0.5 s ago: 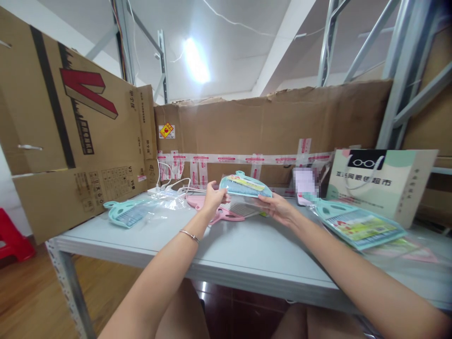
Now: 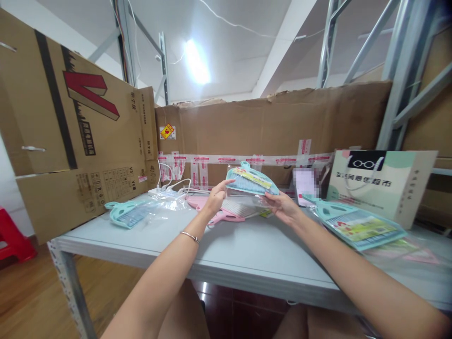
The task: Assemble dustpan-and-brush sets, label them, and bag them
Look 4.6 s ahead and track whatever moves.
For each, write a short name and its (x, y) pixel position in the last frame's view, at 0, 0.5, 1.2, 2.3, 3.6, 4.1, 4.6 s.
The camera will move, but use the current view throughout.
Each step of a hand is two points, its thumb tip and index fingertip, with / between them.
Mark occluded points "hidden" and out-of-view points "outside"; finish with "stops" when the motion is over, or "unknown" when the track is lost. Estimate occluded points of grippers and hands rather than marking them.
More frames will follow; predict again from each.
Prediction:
teal dustpan-and-brush set in clear bag: (251, 182) (248, 182) (249, 182) (246, 185) (264, 185) (308, 199) (354, 215)
left hand: (225, 196)/(235, 182) (232, 190)/(232, 186) (227, 185)/(228, 176) (229, 187)/(227, 184) (232, 185)/(232, 186) (234, 207)/(231, 200) (244, 222)/(236, 217)
right hand: (264, 195)/(266, 187) (260, 194)/(268, 177) (263, 190)/(273, 175) (257, 191)/(265, 190) (280, 187)/(284, 188) unknown

